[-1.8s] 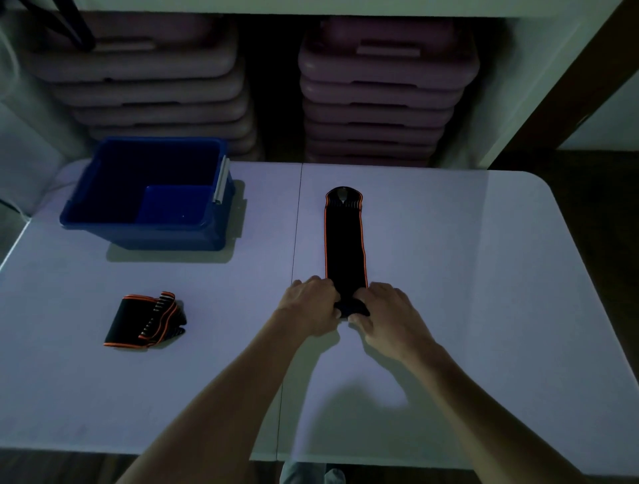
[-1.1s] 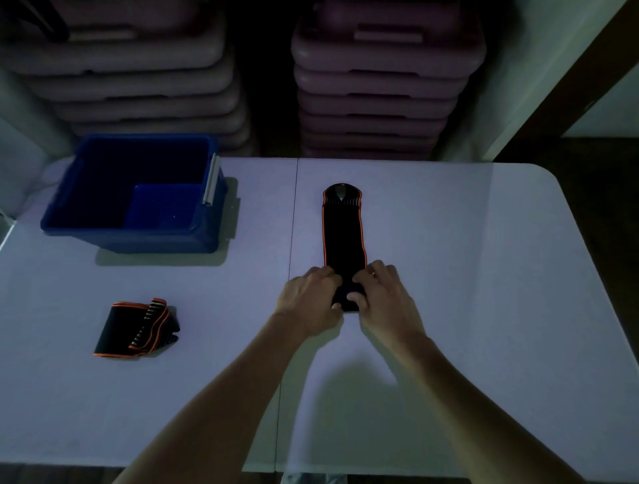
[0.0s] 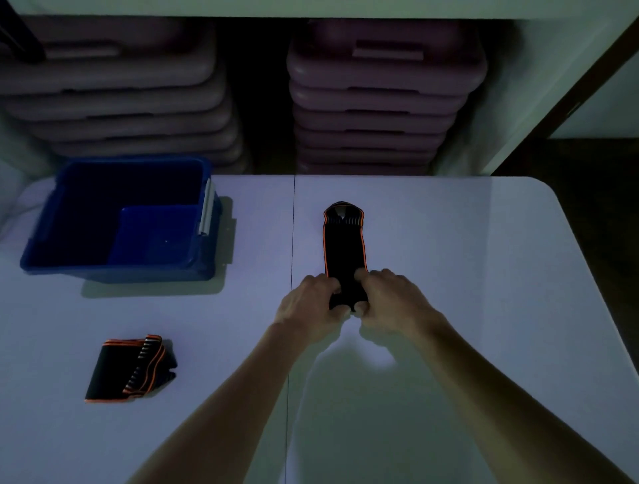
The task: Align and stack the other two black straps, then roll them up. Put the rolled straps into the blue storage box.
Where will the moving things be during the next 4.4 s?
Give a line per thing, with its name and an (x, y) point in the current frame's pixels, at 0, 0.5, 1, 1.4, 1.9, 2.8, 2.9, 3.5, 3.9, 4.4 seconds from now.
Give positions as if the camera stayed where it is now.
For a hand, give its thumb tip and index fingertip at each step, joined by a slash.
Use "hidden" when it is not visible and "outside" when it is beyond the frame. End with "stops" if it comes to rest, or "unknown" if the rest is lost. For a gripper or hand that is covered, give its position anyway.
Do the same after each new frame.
black strap with orange edges: (345, 257) (344, 251) (348, 248) (350, 239) (352, 233) (353, 221) (354, 219) (352, 220) (350, 217) (238, 228)
left hand: (346, 303)/(339, 294) (344, 290)/(339, 268) (336, 287)/(340, 263) (341, 273)/(339, 253) (346, 249)/(338, 250) (347, 230)/(335, 211) (348, 220)/(329, 207) (347, 211)/(345, 224) (351, 199)/(350, 221) (240, 215)/(229, 215)
right hand: (361, 304)/(362, 290) (346, 306)/(359, 262) (344, 296)/(356, 270) (347, 276)/(357, 265) (353, 260)/(359, 251) (352, 232)/(358, 219) (351, 226)/(360, 225) (339, 229)/(370, 200) (336, 240)/(356, 204) (248, 234)/(256, 208)

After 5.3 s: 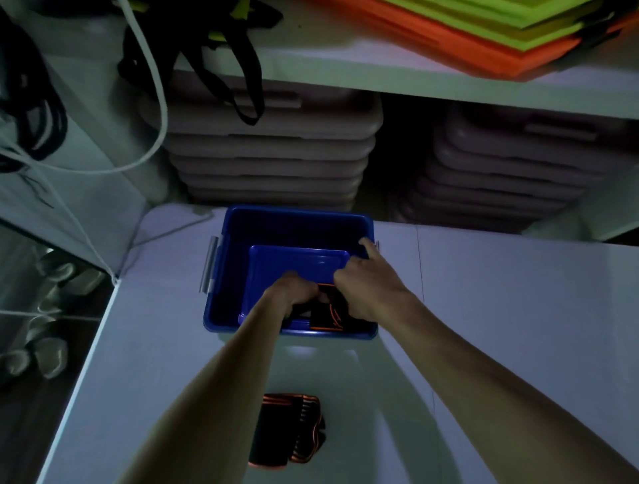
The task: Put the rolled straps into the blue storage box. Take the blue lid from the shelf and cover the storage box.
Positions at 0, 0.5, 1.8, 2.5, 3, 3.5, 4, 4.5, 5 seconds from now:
black strap with orange edges: (287, 429) (287, 429) (282, 421) (278, 285) (282, 300) (287, 315) stops
left hand: (327, 296)/(323, 291) (316, 288)/(297, 276) (290, 459)/(268, 377) (273, 278)/(271, 256) (269, 300)/(266, 270) (301, 258)/(292, 247) outside unknown
right hand: (359, 290)/(352, 295) (336, 298)/(342, 285) (298, 414)/(288, 409) (296, 279)/(289, 290) (295, 291)/(295, 290) (355, 261)/(342, 263) outside unknown

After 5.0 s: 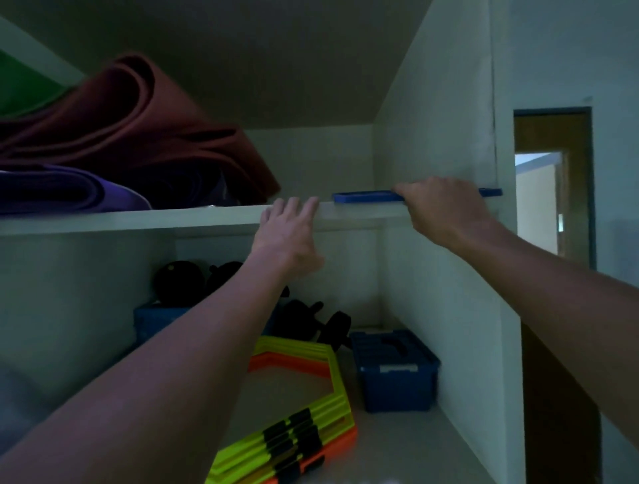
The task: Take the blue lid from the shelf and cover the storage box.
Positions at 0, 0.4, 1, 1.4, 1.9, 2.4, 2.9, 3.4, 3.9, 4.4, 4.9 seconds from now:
blue lid with black handle: (414, 196) (422, 190) (265, 421) outside outside outside outside outside outside outside outside
left hand: (318, 255)/(316, 194) (313, 262)/(315, 193) (114, 362)/(141, 392) outside outside outside outside outside outside outside outside
right hand: (418, 196)/(401, 194) (429, 208)/(416, 204) (284, 471)/(244, 439) outside outside outside outside outside outside outside outside

